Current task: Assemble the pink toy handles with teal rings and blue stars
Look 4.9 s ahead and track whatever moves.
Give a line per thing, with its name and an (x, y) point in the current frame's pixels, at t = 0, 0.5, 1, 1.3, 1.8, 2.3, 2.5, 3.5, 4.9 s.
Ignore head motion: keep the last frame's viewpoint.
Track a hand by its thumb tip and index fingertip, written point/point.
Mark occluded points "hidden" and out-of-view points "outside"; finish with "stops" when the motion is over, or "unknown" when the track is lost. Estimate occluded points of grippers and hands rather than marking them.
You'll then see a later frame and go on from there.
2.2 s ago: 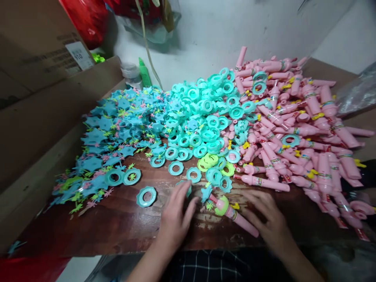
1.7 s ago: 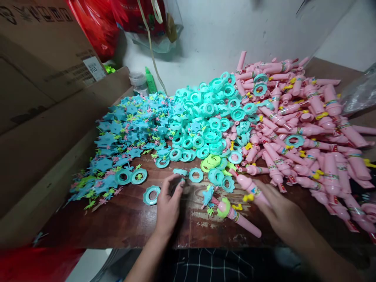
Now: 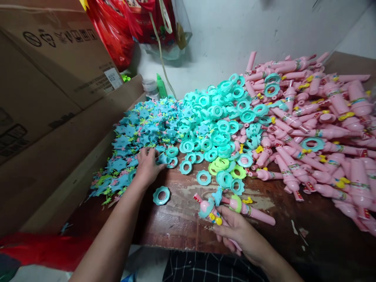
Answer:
pink toy handle: (221, 222) (220, 214) (223, 215) (232, 222) (235, 225) (232, 225) (232, 224) (218, 217) hidden
teal ring: (207, 208) (208, 202) (213, 206) (220, 216) (222, 216) (219, 218) (220, 217) (212, 212) hidden
teal ring: (204, 178) (204, 178) (204, 178) (204, 178) (204, 178) (204, 178) (204, 178) (204, 178) (227, 215)
blue star topper: (159, 158) (153, 155) (178, 185) (198, 202) (198, 202) (202, 205) (202, 206) (202, 206) hidden
left hand: (164, 164)/(161, 155) (153, 161)/(156, 150) (177, 186)/(171, 186) (201, 211)/(201, 191) (198, 207)/(202, 186) (204, 210)/(206, 192) (205, 210)/(207, 192) (204, 210)/(205, 190) (225, 209)/(220, 180)
right hand: (211, 226)/(209, 218) (214, 221)/(211, 211) (221, 219)/(218, 209) (230, 228)/(225, 213) (231, 230)/(227, 213) (230, 229)/(225, 212) (231, 230)/(225, 210) (226, 221)/(216, 215) (232, 217)/(219, 224)

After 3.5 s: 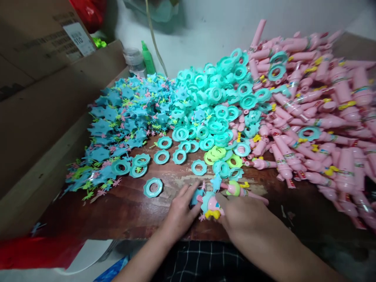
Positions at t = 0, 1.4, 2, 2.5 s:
pink toy handle: (215, 208) hidden (252, 210) (252, 210)
pink toy handle: hidden (235, 232) (211, 214) (225, 219)
teal ring: (209, 203) hidden (233, 198) (233, 198)
teal ring: (199, 168) (225, 208) (199, 206) (214, 212)
blue star topper: (197, 197) hidden (212, 189) (212, 189)
blue star topper: hidden hidden (137, 135) (188, 198)
left hand: (200, 202)/(200, 181) (228, 206)/(220, 173) (143, 140)/(139, 128) (182, 208)/(186, 199)
right hand: (224, 213)/(213, 206) (233, 212)/(217, 216) (207, 214)/(202, 209) (220, 220)/(215, 209)

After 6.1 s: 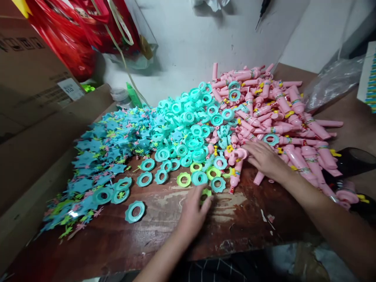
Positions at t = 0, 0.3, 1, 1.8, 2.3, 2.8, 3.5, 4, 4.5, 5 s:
pink toy handle: hidden (217, 205) (204, 235) (207, 222) (211, 217) (213, 225) (219, 226) (223, 226) (215, 226) (212, 225)
lime green ring: (206, 194) (199, 189) (193, 215) (200, 212) (204, 205) (205, 213) (210, 219) (212, 218) (206, 220) (205, 219)
blue star topper: hidden hidden hidden (128, 164) (153, 184) (191, 213) (191, 206) (194, 205) stops
left hand: (212, 198)/(210, 188) (194, 182)/(198, 174) (128, 167)/(115, 157) (139, 167)/(126, 159) unknown
right hand: (247, 158)/(240, 148) (220, 216)/(216, 197) (204, 224)/(202, 236) (207, 223)/(207, 224) (210, 219)/(210, 215) (221, 231)/(217, 211) (222, 233)/(218, 217) (225, 232)/(221, 215) (219, 236)/(215, 218) (219, 234)/(214, 217)

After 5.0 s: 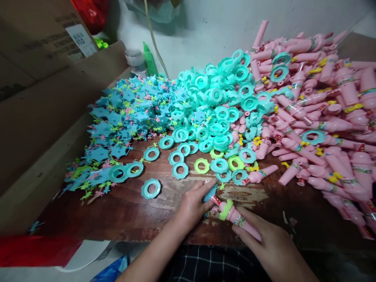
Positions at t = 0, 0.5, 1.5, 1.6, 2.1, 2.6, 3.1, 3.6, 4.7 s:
pink toy handle: (239, 220) (233, 203) (255, 193) stops
pink toy handle: (261, 174) (261, 174) (225, 214) (224, 222) (215, 226) (216, 211) (217, 206) (223, 200) (241, 220)
lime green ring: (226, 210) (222, 197) (240, 186) stops
lime green ring: (201, 165) (201, 165) (209, 200) (212, 209) (199, 210) (203, 196) (203, 190) (212, 185) (227, 209)
blue star topper: (210, 193) (206, 186) hidden hidden (223, 180) stops
blue star topper: hidden hidden hidden hidden hidden hidden hidden (185, 165) (202, 198)
teal ring: (151, 188) (151, 188) (151, 188) (151, 188) (164, 184) hidden hidden hidden hidden
left hand: (212, 201)/(216, 179) (209, 194)/(205, 168) (203, 187)/(204, 171) (212, 200)/(207, 175) (165, 163)/(148, 151) (190, 110)/(183, 105) (154, 136)/(149, 123) (183, 170)/(180, 156) (202, 201)/(198, 174)
right hand: (238, 226)/(231, 208) (233, 211)/(228, 197) (228, 226)/(229, 207) (227, 223)/(224, 217) (216, 218)/(209, 216) (216, 205)/(209, 199) (214, 203)/(212, 206) (220, 200)/(216, 195) (235, 223)/(229, 208)

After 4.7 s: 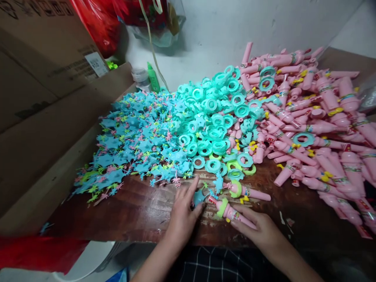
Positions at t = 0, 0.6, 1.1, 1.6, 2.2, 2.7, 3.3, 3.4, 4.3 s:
pink toy handle: (235, 216) (234, 219) (212, 202) (245, 204) (250, 211) stops
pink toy handle: hidden hidden hidden (286, 171) (287, 173) (229, 217) (221, 221) (215, 216) (221, 201)
lime green ring: (222, 208) (218, 211) (205, 200) (227, 199) (230, 201) stops
teal ring: hidden hidden (198, 162) (198, 161) (192, 178) (212, 200) (203, 200) (199, 205) (208, 193)
blue star topper: (199, 197) (202, 201) (199, 201) (208, 190) (212, 192) stops
left hand: (200, 202)/(196, 176) (206, 207)/(211, 191) (206, 206)/(213, 192) (198, 169)/(199, 161) (198, 182)/(197, 175) (211, 189)/(206, 169) (192, 163)/(186, 151) (185, 160)/(180, 148) unknown
right hand: (231, 222)/(227, 209) (231, 226)/(226, 207) (221, 206)/(220, 207) (252, 207)/(248, 190) (288, 179)/(286, 170) (225, 226)/(221, 204) (217, 209)/(208, 219) (212, 212)/(211, 219) (217, 206)/(224, 215)

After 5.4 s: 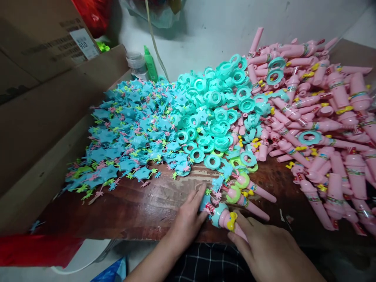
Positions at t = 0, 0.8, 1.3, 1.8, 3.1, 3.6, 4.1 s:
pink toy handle: (257, 189) (250, 186) hidden hidden hidden hidden hidden
pink toy handle: (251, 207) (244, 199) hidden hidden hidden hidden hidden
pink toy handle: (234, 225) (246, 211) hidden hidden hidden hidden hidden
pink toy handle: hidden hidden hidden hidden (230, 216) (229, 213) (237, 209)
teal ring: (220, 215) (235, 211) hidden hidden hidden hidden hidden
teal ring: hidden hidden hidden (227, 180) (216, 195) (215, 194) (227, 197)
blue star topper: (205, 201) (216, 208) hidden hidden hidden hidden hidden
left hand: (202, 210)/(205, 184) (203, 185)/(206, 171) (219, 165)/(222, 152) (227, 193)/(236, 185) (214, 185)/(207, 162) (146, 141)/(145, 126) unknown
right hand: (238, 230)/(232, 225) (248, 207)/(243, 185) unknown

